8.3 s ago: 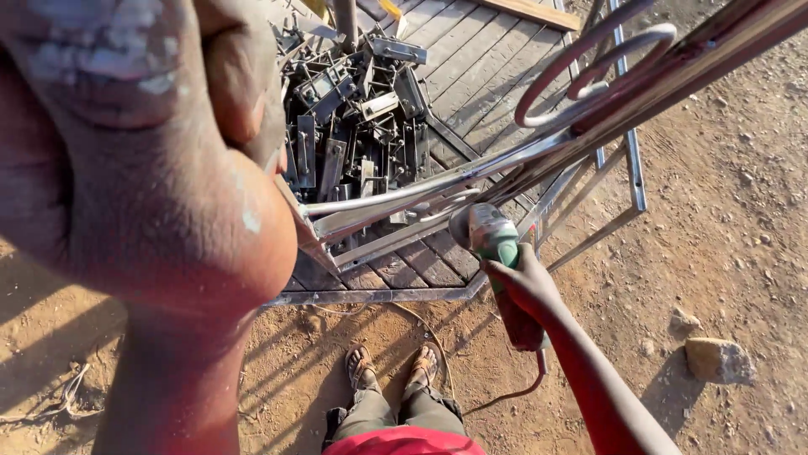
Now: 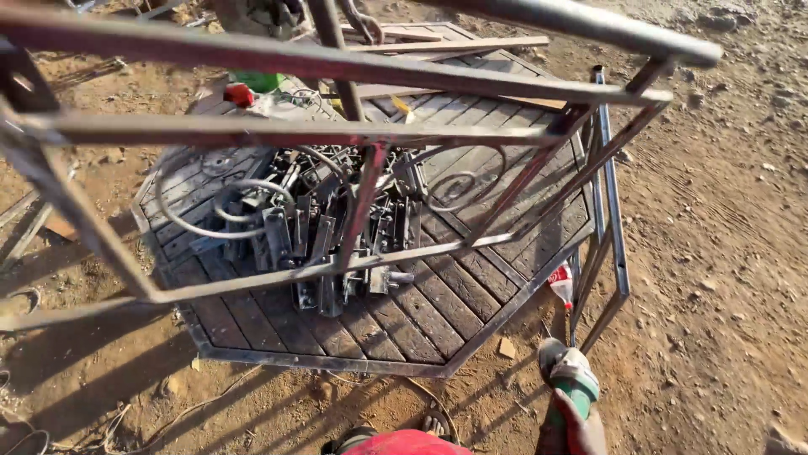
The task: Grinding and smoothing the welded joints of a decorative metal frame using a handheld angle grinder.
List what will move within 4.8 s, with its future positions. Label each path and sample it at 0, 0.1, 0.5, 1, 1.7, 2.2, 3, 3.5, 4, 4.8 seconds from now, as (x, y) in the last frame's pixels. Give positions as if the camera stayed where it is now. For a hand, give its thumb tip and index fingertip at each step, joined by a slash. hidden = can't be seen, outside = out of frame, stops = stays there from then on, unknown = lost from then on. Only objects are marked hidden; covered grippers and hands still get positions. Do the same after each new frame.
green and red corded angle grinder: (571, 399) (564, 380) (543, 391) (449, 353) (383, 435) (278, 370) (302, 326) stops
decorative metal frame with scrolls and round top rail: hidden (387, 187) (391, 238) (351, 246) (293, 273) (329, 265) (336, 255) (345, 248) (353, 247) (352, 243)
right hand: (557, 393)/(558, 409) (551, 378)/(551, 390) (529, 385)/(536, 393) (428, 358)/(447, 344) (357, 438)/(386, 424) (254, 389)/(283, 365) (278, 340)/(312, 315) (272, 342)/(299, 319) (274, 342)/(307, 313) (277, 343)/(301, 319)

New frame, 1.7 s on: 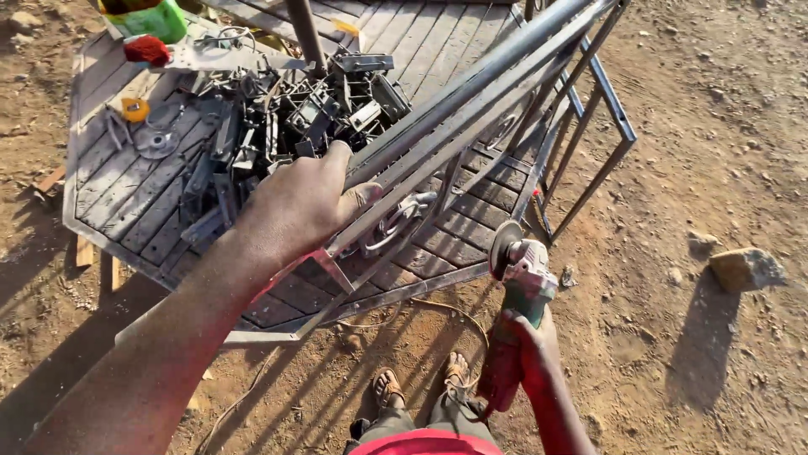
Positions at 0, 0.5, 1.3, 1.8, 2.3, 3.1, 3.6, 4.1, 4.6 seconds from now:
green and red corded angle grinder: (521, 307) (394, 299) (390, 256) (386, 261) (384, 263) (386, 260) (415, 240) (410, 261) (385, 272)
decorative metal frame with scrolls and round top rail: (448, 171) (455, 162) (453, 153) (456, 144) stops
left hand: (378, 187)/(335, 179) (410, 138)/(380, 137) (393, 114)/(372, 119) (387, 108)/(363, 115) (381, 106)/(354, 114) (377, 104)/(353, 111) (390, 97)/(359, 119) (384, 110)/(374, 131) (388, 96)/(355, 122)
right hand: (505, 317)/(514, 301) (387, 320)/(391, 296) (381, 274)/(389, 246) (377, 277)/(381, 252) (376, 277)/(382, 246) (380, 277)/(381, 253) (395, 258)/(413, 226) (399, 281)/(407, 253) (376, 286)/(381, 262)

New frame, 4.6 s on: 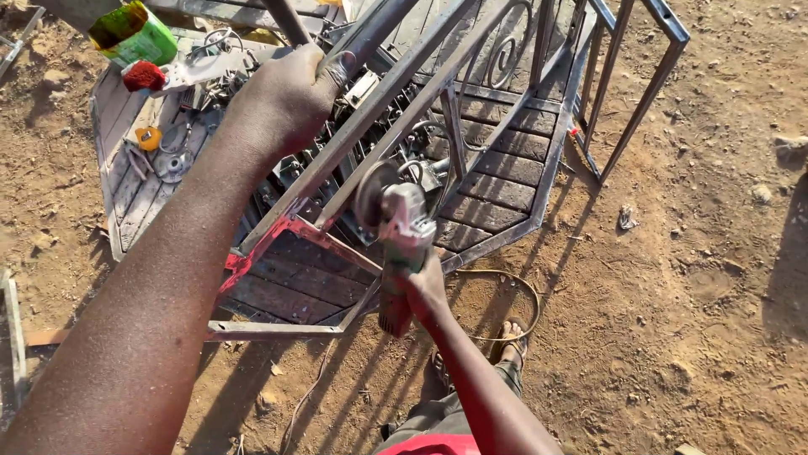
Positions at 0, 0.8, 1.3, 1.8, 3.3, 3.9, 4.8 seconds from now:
green and red corded angle grinder: (403, 255) (401, 257) (371, 277) (404, 248) (412, 231) (411, 232) (496, 130)
decorative metal frame with scrolls and round top rail: (444, 95) (443, 93) (434, 93) (436, 78) (440, 76) (433, 75) (447, 45)
left hand: (344, 54)/(319, 96) (341, 54)/(312, 89) (330, 49)/(305, 85) (322, 52)/(313, 91) (319, 45)/(303, 83) (320, 40)/(298, 82) (385, 31)/(353, 78)
right hand: (394, 273)/(398, 245) (391, 270)/(391, 250) (358, 301)/(378, 266) (394, 268)/(399, 239) (394, 255)/(404, 233) (402, 251)/(405, 225) (482, 151)/(483, 137)

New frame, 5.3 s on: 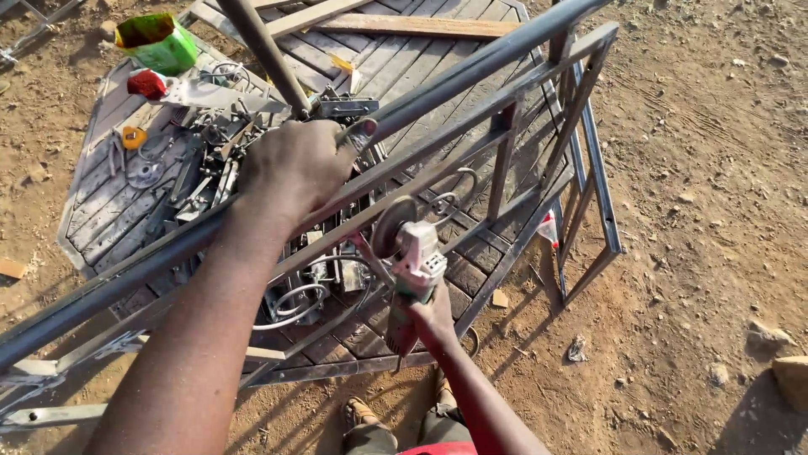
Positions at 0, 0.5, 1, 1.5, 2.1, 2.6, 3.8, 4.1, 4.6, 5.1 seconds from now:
green and red corded angle grinder: (413, 281) (404, 277) (440, 250) (493, 215) (488, 250) (515, 196) (676, 247) (697, 253) (659, 173) (673, 166)
decorative metal frame with scrolls and round top rail: (357, 240) (351, 223) (357, 225) (365, 229) (369, 234) (373, 236) (327, 276) (292, 283) (297, 282) (315, 268)
left hand: (350, 137)/(336, 166) (345, 120)/(323, 148) (346, 121)/(325, 143) (359, 131)/(329, 149) (361, 136)/(324, 156) (376, 139)/(333, 160) (286, 258)/(297, 215) (202, 278)/(215, 250) (212, 300)/(230, 260) (234, 291)/(233, 265)
right hand: (394, 302)/(407, 277) (390, 300)/(403, 274) (424, 267)/(429, 246) (474, 216)/(486, 212) (477, 243)/(477, 251) (494, 192)/(505, 192) (671, 236)/(657, 237) (677, 268)/(682, 248) (625, 195)/(628, 171) (632, 184)/(627, 158)

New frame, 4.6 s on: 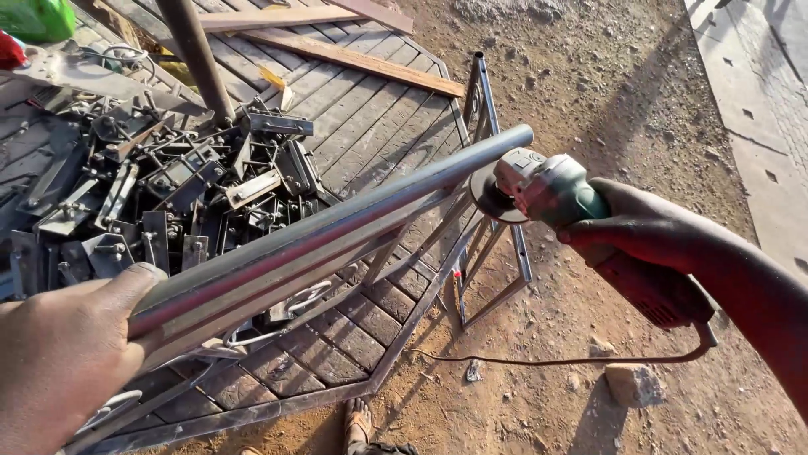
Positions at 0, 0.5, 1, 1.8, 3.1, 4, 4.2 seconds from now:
green and red corded angle grinder: (588, 224) (595, 219) (606, 211) (609, 214) (426, 334) (490, 316) (406, 355)
decorative metal frame with scrolls and round top rail: (240, 310) (259, 295) (255, 293) (255, 292) outside (78, 416) (39, 438)
left hand: (124, 333)/(155, 283) (151, 322)/(155, 290) (117, 337)/(152, 294) (102, 340)/(141, 294) outside/(48, 191) outside outside
right hand: (566, 238)/(564, 220) (569, 230)/(560, 209) (581, 205)/(589, 200) (587, 208)/(583, 202) (389, 354)/(412, 319) (453, 316)/(480, 302) (378, 369)/(408, 348)

